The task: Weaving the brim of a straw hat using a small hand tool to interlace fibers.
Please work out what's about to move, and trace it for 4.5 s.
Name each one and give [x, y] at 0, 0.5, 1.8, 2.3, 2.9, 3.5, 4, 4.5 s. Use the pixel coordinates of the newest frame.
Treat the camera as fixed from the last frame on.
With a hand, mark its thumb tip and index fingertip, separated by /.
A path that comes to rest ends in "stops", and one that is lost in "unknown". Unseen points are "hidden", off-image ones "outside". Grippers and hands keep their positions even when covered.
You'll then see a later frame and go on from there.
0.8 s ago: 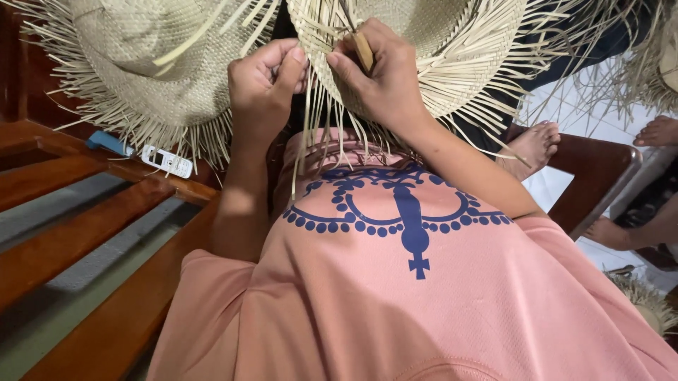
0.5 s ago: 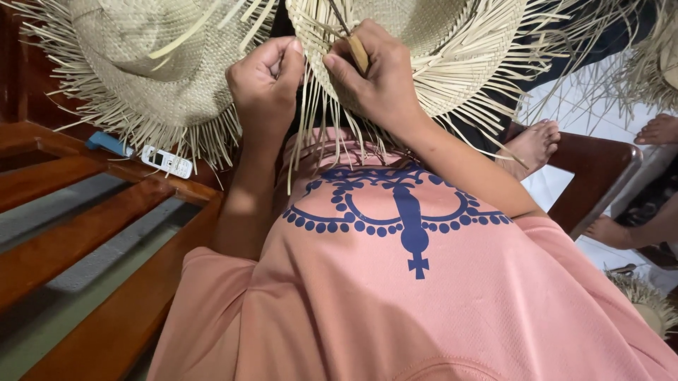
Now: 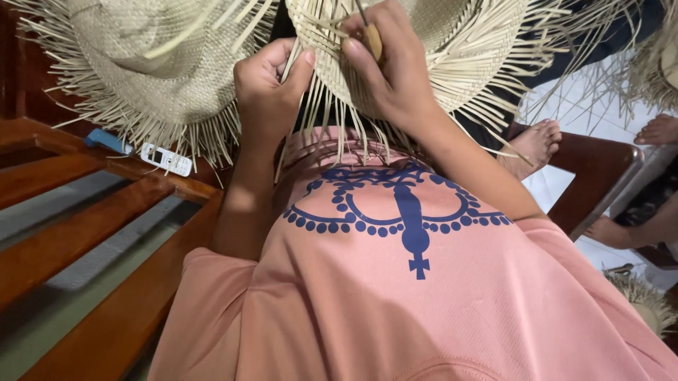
wooden-handled metal weaving tool: [370, 32] [346, 71] [338, 61] [335, 59] [331, 60] [328, 63] [325, 47] [317, 48]
left hand: [310, 52]/[299, 88] [311, 54]/[303, 90] [309, 58]/[311, 76] [307, 54]/[300, 82] [296, 38]/[302, 53] [304, 64]/[296, 53] [277, 46]/[294, 43] [288, 58]/[296, 72]
right hand: [344, 47]/[351, 33] [372, 95]/[355, 71] [357, 78]/[346, 66] [356, 78]/[339, 59] [350, 78]/[338, 60] [346, 80]/[336, 62] [340, 70]/[332, 49] [333, 71]/[329, 48]

